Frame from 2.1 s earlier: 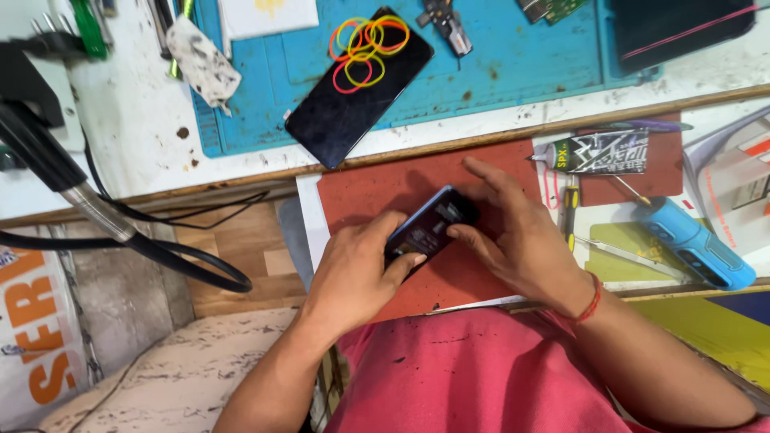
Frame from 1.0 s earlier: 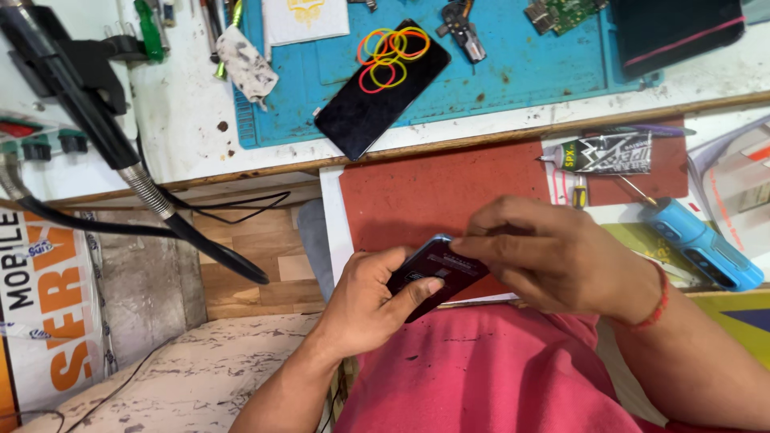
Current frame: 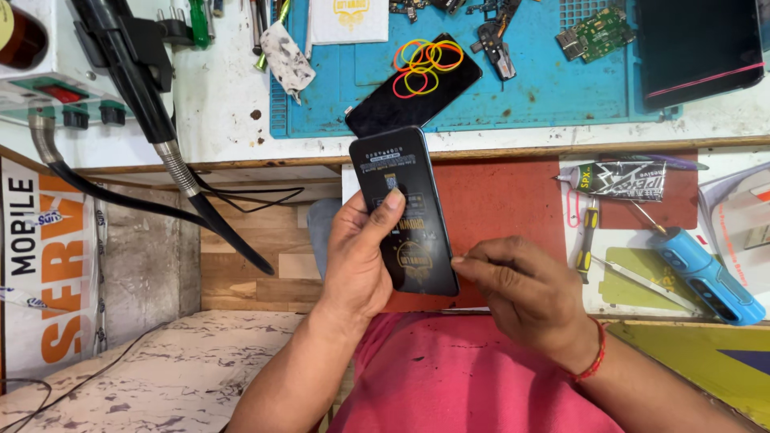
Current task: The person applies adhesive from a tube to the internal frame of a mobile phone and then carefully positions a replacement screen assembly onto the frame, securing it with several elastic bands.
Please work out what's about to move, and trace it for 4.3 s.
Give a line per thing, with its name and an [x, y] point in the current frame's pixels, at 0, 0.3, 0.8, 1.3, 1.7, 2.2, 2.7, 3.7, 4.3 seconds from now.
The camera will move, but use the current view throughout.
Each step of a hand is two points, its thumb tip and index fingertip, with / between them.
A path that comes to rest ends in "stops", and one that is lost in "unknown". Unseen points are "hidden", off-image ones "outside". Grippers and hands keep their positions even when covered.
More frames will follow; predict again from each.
blue-edged smartphone with printed screen film: [404, 210] [395, 201] [421, 200] [413, 276] [468, 268] [460, 269] [451, 276] [400, 233] [425, 240]
left hand: [394, 197]/[405, 187] [379, 187]/[390, 177] [423, 209]/[415, 183] [381, 302]/[378, 279] [461, 280]/[468, 263] [466, 280]/[470, 254] [455, 267]/[463, 254] [381, 205]/[386, 198] [374, 236]/[365, 218]
right hand: [486, 273]/[459, 260] [472, 283]/[476, 252] [475, 242]/[494, 207] [471, 281]/[491, 218] [493, 273]/[515, 205] [494, 256]/[509, 205] [521, 259]/[496, 238] [485, 305]/[466, 290] [483, 265]/[523, 226]

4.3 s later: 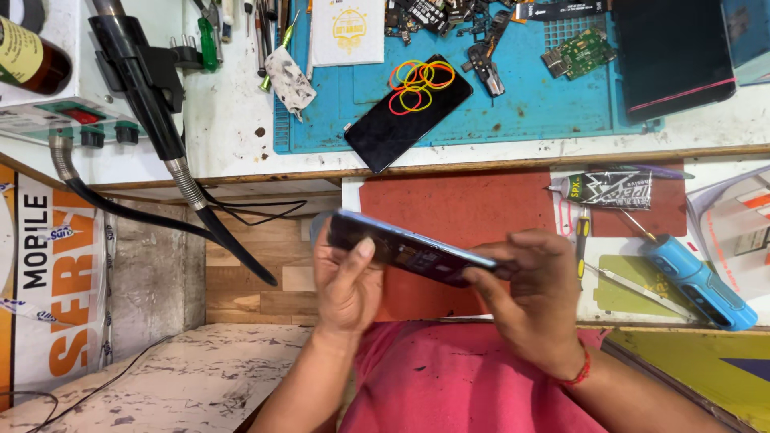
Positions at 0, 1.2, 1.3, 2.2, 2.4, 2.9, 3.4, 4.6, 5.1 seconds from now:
blue-edged smartphone with printed screen film: [415, 250] [439, 300] [436, 302] [447, 305] [448, 305] [448, 307] [443, 312] [409, 289] [398, 316]
yellow rubber band: [415, 97] [415, 97] [415, 97] [415, 97] [415, 97] [415, 97] [415, 97] [442, 216] [438, 251]
left hand: [366, 247]/[357, 230] [437, 290]/[441, 292] [435, 293]/[443, 287] [446, 309]/[448, 298] [448, 311]/[447, 299] [449, 315]/[449, 301] [445, 321]/[441, 305] [406, 285]/[416, 268] [390, 320]/[398, 288]
right hand: [472, 273]/[509, 234] [465, 278]/[481, 230] [464, 275]/[483, 229] [474, 291]/[502, 245] [477, 291]/[501, 241] [478, 295]/[504, 252] [468, 316]/[493, 281] [460, 217]/[452, 217] [489, 244]/[509, 242]

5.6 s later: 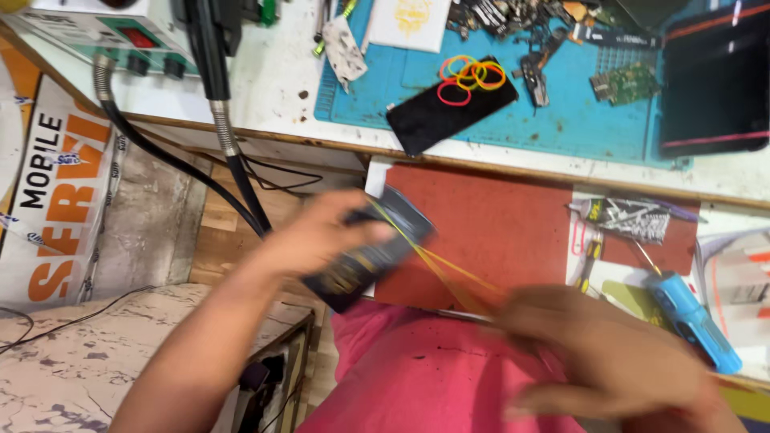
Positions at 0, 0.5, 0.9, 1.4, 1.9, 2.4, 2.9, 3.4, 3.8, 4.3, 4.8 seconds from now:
blue-edged smartphone with printed screen film: [367, 249] [397, 245] [446, 294] [428, 302] [442, 340] [437, 344] [452, 247] [463, 253] [463, 288] [462, 294] [461, 294]
yellow rubber band: [423, 253] [437, 225] [459, 297] [457, 277] [485, 330] [485, 332] [422, 209] [429, 210] [428, 325] [441, 326] [440, 334]
left hand: [388, 234]/[389, 228] [407, 233]/[405, 226] [447, 312]/[446, 294] [450, 285]/[459, 279] [474, 342]/[448, 334] [471, 345]/[439, 337] [417, 230]/[417, 194] [413, 222]/[424, 202] [427, 313]/[432, 295] [459, 291]/[462, 277] [458, 279]/[462, 275]
right hand: [541, 408]/[508, 339] [550, 307]/[557, 237] [467, 310]/[470, 279] [490, 304]/[491, 280] [463, 274]/[461, 304] [461, 283]/[473, 309] [490, 278]/[472, 261] [497, 277]/[477, 248] [494, 285]/[507, 214] [492, 289]/[504, 245] [495, 277]/[502, 230]

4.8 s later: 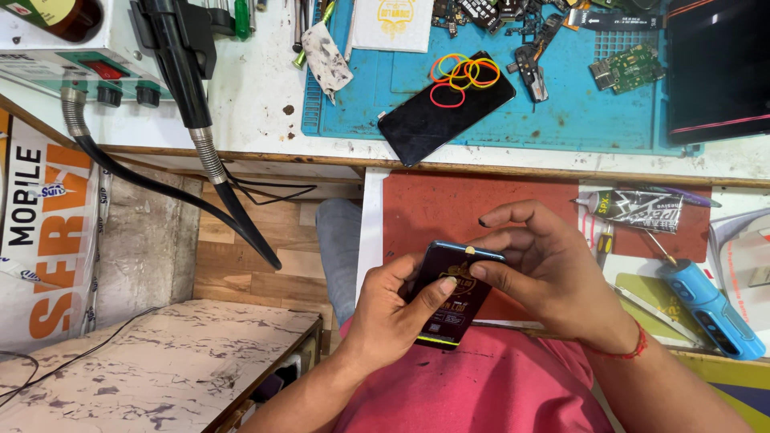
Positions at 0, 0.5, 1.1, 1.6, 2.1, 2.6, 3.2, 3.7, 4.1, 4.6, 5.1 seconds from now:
blue-edged smartphone with printed screen film: [454, 295] [423, 286] [434, 291] [366, 287] [351, 263] [469, 296] [434, 312] [451, 346] [445, 330] [463, 302] [418, 269]
yellow rubber band: [437, 342] [417, 319] [425, 322] [346, 325] [320, 310] [354, 331] [399, 359] [401, 380] [404, 374] [497, 260] [425, 232]
pink rubber band: [448, 95] [448, 95] [430, 247] [534, 255] [447, 284] [478, 305] [464, 278] [495, 334] [478, 302] [417, 348] [404, 321]
yellow rubber band: [482, 72] [482, 72] [482, 72] [482, 72] [482, 72] [482, 72] [482, 72] [482, 72] [482, 72] [482, 72] [489, 47]
left hand: [448, 281]/[452, 274] [414, 282]/[420, 274] [420, 287]/[429, 267] [372, 264]/[386, 254] [362, 232]/[374, 226] [453, 316]/[463, 302] [446, 286]/[460, 273] [480, 341]/[458, 341] [463, 307]/[455, 296] [440, 328]/[438, 317] [408, 296]/[416, 278]
right hand: [485, 273]/[486, 223] [494, 118]/[499, 105] [448, 248]/[449, 250] [738, 277]/[656, 238] [632, 395]/[608, 286] [473, 323]/[470, 280] [497, 295]/[492, 274] [458, 280]/[469, 309] [473, 294]/[462, 272] [486, 284]/[475, 249] [507, 41]/[512, 40]

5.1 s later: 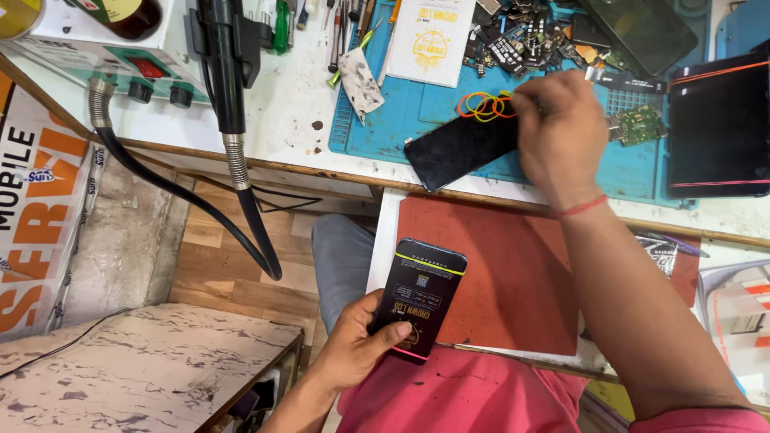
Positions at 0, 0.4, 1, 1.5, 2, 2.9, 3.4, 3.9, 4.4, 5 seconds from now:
blue-edged smartphone with printed screen film: [419, 300] [439, 304] [486, 343] [481, 366] [441, 333] [451, 365] [457, 307] [480, 320] [489, 340] [491, 335]
yellow rubber band: [428, 263] [440, 269] [494, 315] [487, 342] [479, 296] [469, 274] [463, 263] [490, 285] [504, 302] [512, 295]
pink rubber band: [409, 352] [443, 360] [478, 396] [460, 422] [395, 370] [426, 370] [442, 370] [461, 380] [468, 397] [466, 394]
yellow rubber band: [507, 102] hidden hidden hidden [439, 296] [464, 375] [453, 311] [469, 329] [484, 349] [488, 342]
left hand: [408, 325]/[416, 307] [436, 328]/[445, 305] [476, 365]/[485, 340] [459, 377]/[474, 347] [423, 347]/[428, 322] [450, 383]/[448, 362] [444, 323]/[456, 295] [469, 341]/[466, 306] [466, 363]/[458, 344] [464, 365]/[456, 340]
right hand: [519, 96]/[523, 96] [466, 295]/[453, 292] [475, 328]/[496, 332] [480, 316]/[489, 321] [635, 351]/[631, 336] [466, 377]/[463, 338] [483, 348]/[499, 312] [510, 339]/[525, 298] [536, 299]/[520, 281] [545, 297]/[527, 280]

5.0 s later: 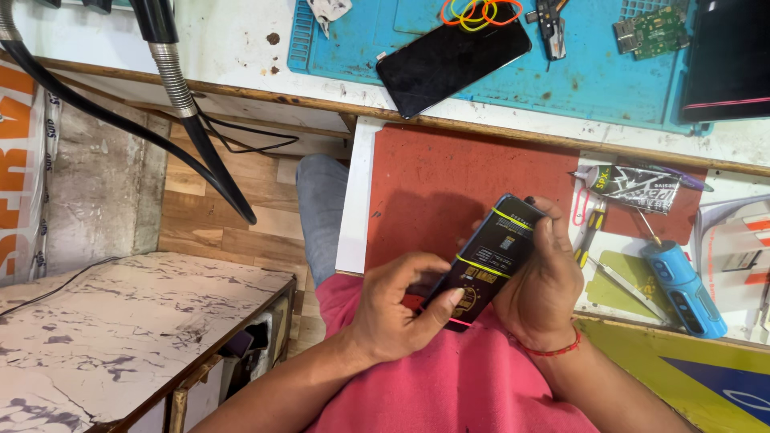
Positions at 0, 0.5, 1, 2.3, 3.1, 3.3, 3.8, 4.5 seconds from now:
blue-edged smartphone with printed screen film: [486, 262] [454, 267] [431, 249] [389, 248] [444, 291] [416, 302] [424, 249] [409, 207]
yellow rubber band: [513, 219] [463, 224] [428, 197] [375, 206] [446, 235] [415, 255] [440, 205] [373, 166]
pink rubber band: [457, 321] [436, 325] [436, 312] [406, 300] [442, 353] [427, 337] [398, 304] [451, 259]
yellow rubber band: [482, 267] [459, 274] [441, 252] [403, 250] [453, 297] [410, 320] [431, 258] [418, 203]
yellow rubber band: [478, 16] [478, 16] [478, 16] [533, 29] [482, 217] [469, 262] [477, 197] [408, 203]
left hand: [456, 293]/[448, 268] [437, 263]/[445, 241] [419, 231]/[432, 216] [382, 235]/[388, 219] [434, 265]/[452, 252] [394, 283]/[432, 263] [421, 229]/[431, 213] [392, 197]/[396, 184]
right hand: [549, 220]/[530, 203] [515, 227]/[476, 200] [468, 269]/[473, 253] [567, 12]/[560, 42] [469, 238]/[465, 249] [501, 248]/[507, 256] [688, 221]/[527, 180] [477, 254]/[467, 231]

